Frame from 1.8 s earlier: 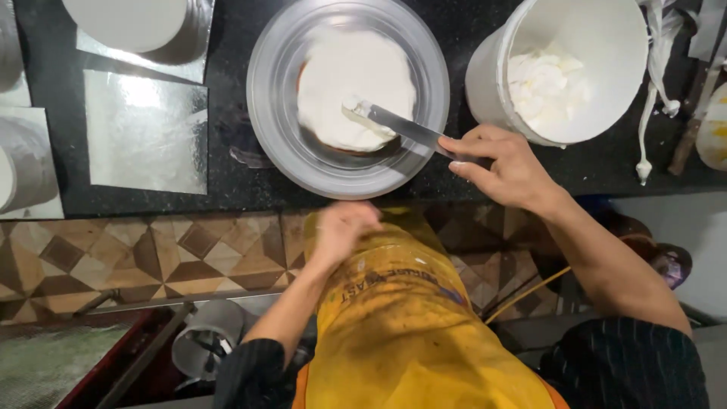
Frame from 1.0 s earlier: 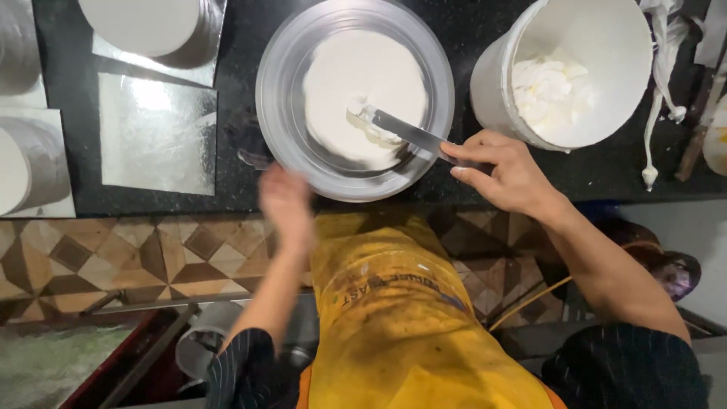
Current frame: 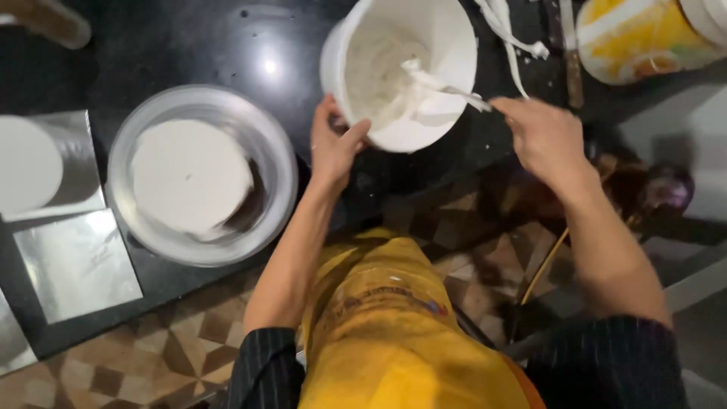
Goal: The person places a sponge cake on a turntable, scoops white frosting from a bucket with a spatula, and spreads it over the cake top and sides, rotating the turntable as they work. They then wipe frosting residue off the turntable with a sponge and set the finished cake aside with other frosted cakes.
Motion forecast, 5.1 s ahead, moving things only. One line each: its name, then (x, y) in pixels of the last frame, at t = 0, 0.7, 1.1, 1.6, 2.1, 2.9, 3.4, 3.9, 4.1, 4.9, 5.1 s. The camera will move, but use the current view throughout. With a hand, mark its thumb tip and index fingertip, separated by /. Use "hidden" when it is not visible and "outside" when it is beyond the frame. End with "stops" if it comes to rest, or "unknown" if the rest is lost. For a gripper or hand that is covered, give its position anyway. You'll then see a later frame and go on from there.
round metal turntable: (203, 175) (203, 175) (203, 175) (203, 175) (203, 175) (203, 175) (203, 175) (234, 180) (235, 173) (250, 168) (241, 167)
white frosted sponge cake: (194, 178) (194, 178) (194, 178) (194, 178) (194, 178) (194, 178) (194, 178) (221, 176) (221, 163) (236, 162) (224, 178)
long metal icing spatula: (471, 100) (416, 163) (470, 167) (425, 180) (449, 175) (430, 191) (441, 136) (244, 216) (229, 226) (209, 181) (163, 162)
white frosting bucket: (400, 70) (424, 67) (409, 62) (412, 76) (399, 89) (403, 99) (373, 56) stops
left hand: (368, 121)/(349, 109) (373, 134)/(358, 114) (363, 138)/(347, 118) (371, 146)/(354, 137) (365, 148)/(345, 135) (380, 160)/(360, 139) (308, 183)/(310, 170) (233, 232)/(244, 228) (278, 225)/(274, 214) (258, 218)/(269, 216) (263, 222)/(272, 220)
right hand: (512, 120)/(495, 101) (438, 171)/(428, 153) (493, 191)/(485, 175) (442, 199)/(425, 189) (484, 189)/(471, 182) (449, 205)/(442, 191) (452, 166)/(433, 131) (271, 212)/(241, 209) (236, 223)/(229, 215) (237, 220)/(229, 211) (213, 214)/(206, 205)

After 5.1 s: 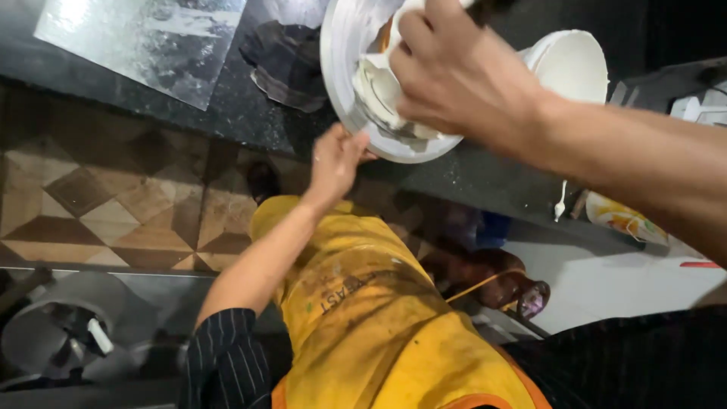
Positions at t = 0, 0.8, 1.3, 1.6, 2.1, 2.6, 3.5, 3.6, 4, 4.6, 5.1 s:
round metal turntable: (404, 66) (403, 44) (403, 44) (403, 44) (403, 44) (403, 44) (446, 80) (446, 80) (441, 81) (441, 73) (466, 74)
white frosted sponge cake: (398, 62) (425, 41) (425, 41) (425, 41) (425, 41) (425, 41) (463, 60) (459, 64) (450, 57) (461, 44) (494, 73)
long metal icing spatula: (483, 11) (709, 54) (644, 133) (527, 156) (535, 178) (509, 216) (472, 99) (482, 114) (536, 45) (551, 38) (650, 117)
white frosting bucket: (561, 70) (561, 70) (593, 115) (614, 117) (590, 107) (607, 134) (592, 93) stops
left hand: (359, 130)/(360, 134) (399, 175)/(399, 166) (535, 129)/(529, 110) (540, 144)/(540, 128) (526, 120)/(519, 113) (522, 155)/(524, 143) (391, 137)/(392, 138) (394, 139)/(394, 141) (394, 140)/(395, 142) (376, 119)/(376, 120) (476, 172)/(465, 156)
right hand: (445, 97)/(458, 84) (708, 84)/(715, 76) (635, 165)/(643, 157) (527, 179)/(534, 165) (522, 213)/(536, 196) (518, 232)/(510, 225) (506, 107)/(507, 93) (502, 109)/(516, 99) (497, 110)/(506, 93) (501, 94)/(509, 76) (664, 159)/(664, 145)

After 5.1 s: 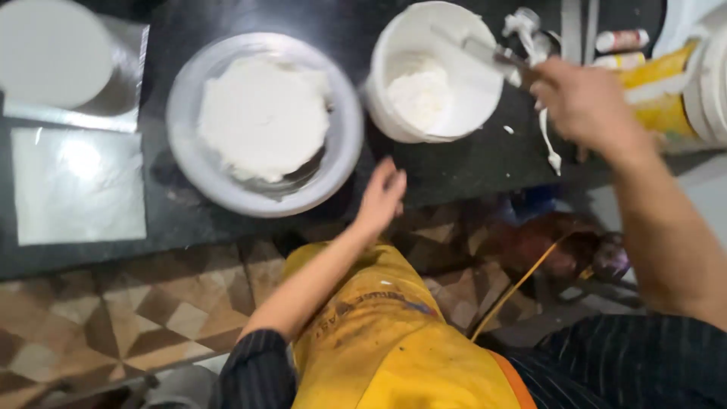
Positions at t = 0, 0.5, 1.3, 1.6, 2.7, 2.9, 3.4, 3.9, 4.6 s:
round metal turntable: (265, 124) (265, 124) (265, 124) (265, 124) (265, 124) (265, 124) (299, 144) (312, 153) (293, 148)
white frosted sponge cake: (265, 119) (265, 119) (265, 119) (265, 119) (265, 119) (265, 119) (288, 129) (296, 134) (265, 139)
long metal icing spatula: (500, 61) (505, 122) (425, 161) (476, 161) (493, 197) (504, 146) (279, 174) (302, 125) (279, 120)
white frosting bucket: (435, 73) (474, 91) (470, 98) (457, 88) (455, 84) (470, 65) stops
left hand: (398, 178)/(390, 167) (420, 152)/(408, 131) (414, 159)/(404, 142) (406, 146)/(392, 133) (409, 130)/(404, 130) (383, 180)/(384, 172) (303, 200)/(312, 202) (322, 204)/(326, 201) (318, 208)/(319, 205)
right hand: (537, 91)/(533, 79) (523, 139)/(516, 116) (437, 175)/(426, 164) (486, 196)/(489, 170) (503, 216)/(491, 209) (519, 186)/(495, 151) (295, 173)/(291, 156) (308, 179)/(303, 166) (307, 175)/(305, 164)

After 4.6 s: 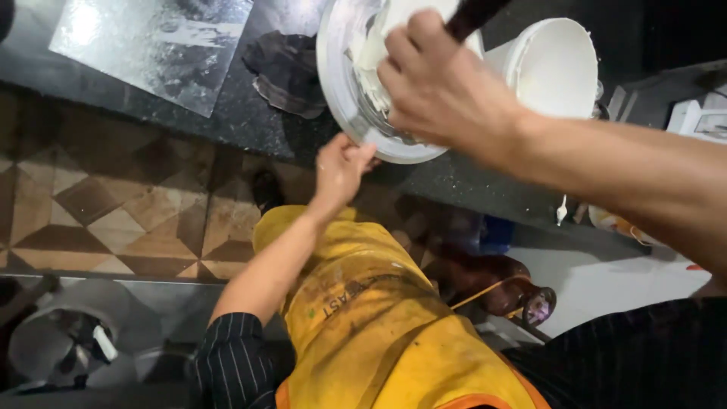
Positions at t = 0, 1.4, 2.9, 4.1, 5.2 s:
round metal turntable: (400, 66) (394, 65) (384, 65) (377, 56) (376, 57)
white frosted sponge cake: (392, 40) (433, 40) (432, 46) (384, 39) (387, 39)
long metal icing spatula: (460, 25) (423, 35) (401, 33) (433, 50) (442, 44)
left hand: (369, 142)/(366, 140) (355, 126)/(354, 131) (350, 133)/(350, 131) (300, 87)/(291, 83) (314, 107)/(309, 98)
right hand: (441, 99)/(455, 86) (430, 98)/(433, 78) (403, 102)/(407, 68) (421, 98)/(428, 71) (416, 105)/(429, 66)

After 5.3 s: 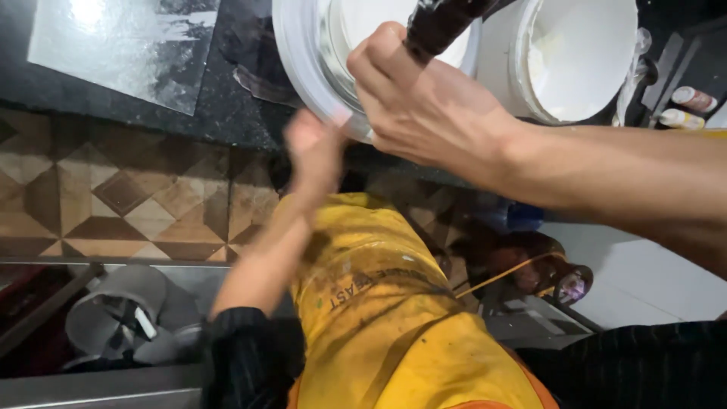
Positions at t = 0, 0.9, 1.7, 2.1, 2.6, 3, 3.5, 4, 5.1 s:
round metal turntable: (376, 41) outside (337, 7) (350, 1) (321, 29) outside (406, 6) stops
white frosted sponge cake: (386, 20) outside (341, 1) outside (319, 20) outside (416, 10) stops
long metal icing spatula: (432, 31) (568, 120) (447, 118) (426, 141) (527, 118) (456, 143) (454, 90) (443, 113) (419, 112)
left hand: (323, 101)/(316, 94) (243, 78)/(270, 67) outside (293, 111)/(307, 102) outside (383, 204)/(399, 187) (434, 186)/(471, 158) (428, 180)/(462, 156) (370, 191)/(389, 177)
right hand: (411, 99)/(419, 55) (561, 165)/(567, 137) (456, 152)/(457, 139) (439, 170)/(439, 157) (511, 171)/(525, 144) (454, 179)/(460, 159) (463, 124)/(470, 105) (456, 138)/(458, 122) (421, 167)/(433, 130)

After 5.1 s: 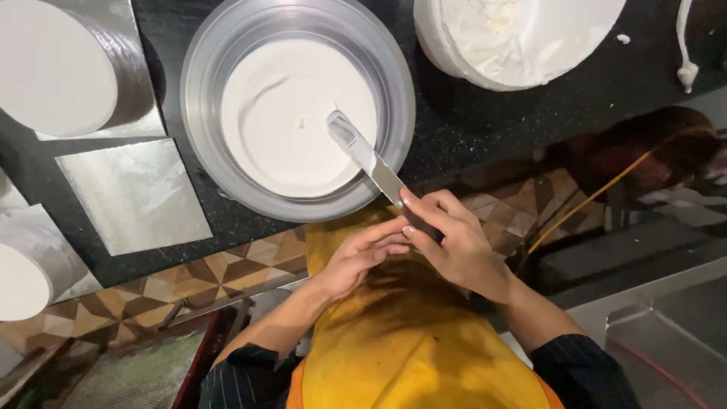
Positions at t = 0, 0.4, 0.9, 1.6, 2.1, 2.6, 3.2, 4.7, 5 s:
round metal turntable: (298, 105) (298, 105) (307, 100) (322, 91) (322, 91) (322, 91) (268, 100) (361, 93) (361, 93)
white frosted sponge cake: (299, 119) (299, 119) (307, 110) (329, 102) (329, 102) (329, 102) (256, 113) (346, 111) (346, 111)
long metal icing spatula: (384, 176) (370, 177) (517, 84) (428, 187) (428, 183) (428, 183) (510, 115) (380, 229) (397, 235)
left hand: (384, 253)/(403, 221) (371, 258)/(396, 223) (216, 172)/(239, 182) (402, 242)/(421, 211) (398, 229)/(420, 182) (398, 229)/(420, 178) (116, 62)/(124, 58) (431, 355)/(438, 347) (415, 366)/(417, 362)
right hand: (411, 228)/(404, 189) (400, 228)/(390, 189) (494, 149)/(510, 107) (443, 208)/(441, 158) (440, 209)/(434, 159) (440, 208)/(434, 157) (513, 131)/(504, 144) (389, 235)/(375, 243) (407, 240)/(386, 236)

